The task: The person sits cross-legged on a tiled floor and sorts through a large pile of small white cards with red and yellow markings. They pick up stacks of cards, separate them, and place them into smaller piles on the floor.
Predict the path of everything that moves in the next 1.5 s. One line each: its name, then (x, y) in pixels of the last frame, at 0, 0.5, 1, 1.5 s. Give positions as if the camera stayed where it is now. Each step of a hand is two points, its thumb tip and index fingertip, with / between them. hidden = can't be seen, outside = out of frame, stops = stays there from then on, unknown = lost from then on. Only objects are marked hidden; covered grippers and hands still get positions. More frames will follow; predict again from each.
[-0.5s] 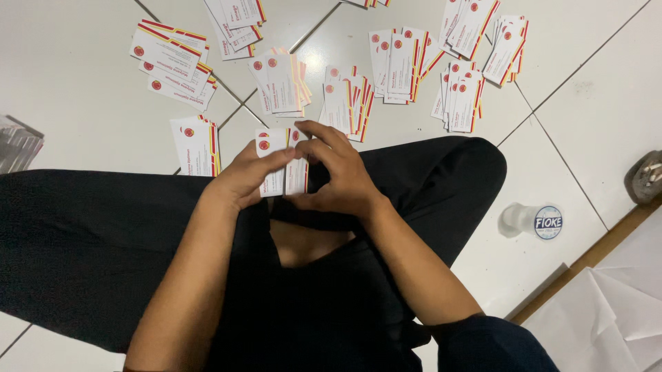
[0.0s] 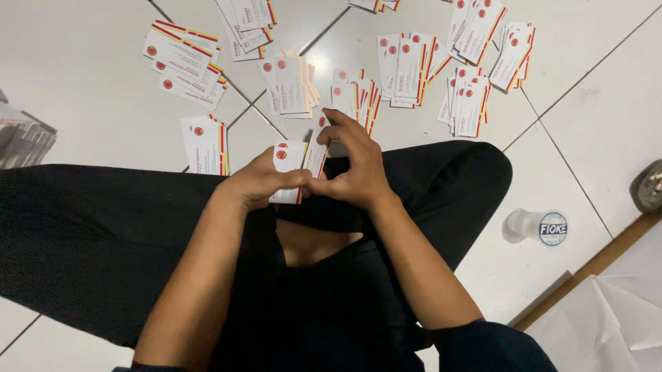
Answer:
stack of white cards with red and yellow markings: (289, 170) (271, 152) (286, 167) (282, 163)
stack of white cards with red and yellow markings: (318, 150) (292, 174) (314, 144) (311, 140)
left hand: (322, 179)/(316, 168) (299, 133)/(296, 128) (320, 167)/(312, 166) (314, 168)/(306, 168)
right hand: (300, 174)/(322, 144) (283, 203)/(294, 167) (296, 173)/(320, 146) (298, 176)/(315, 142)

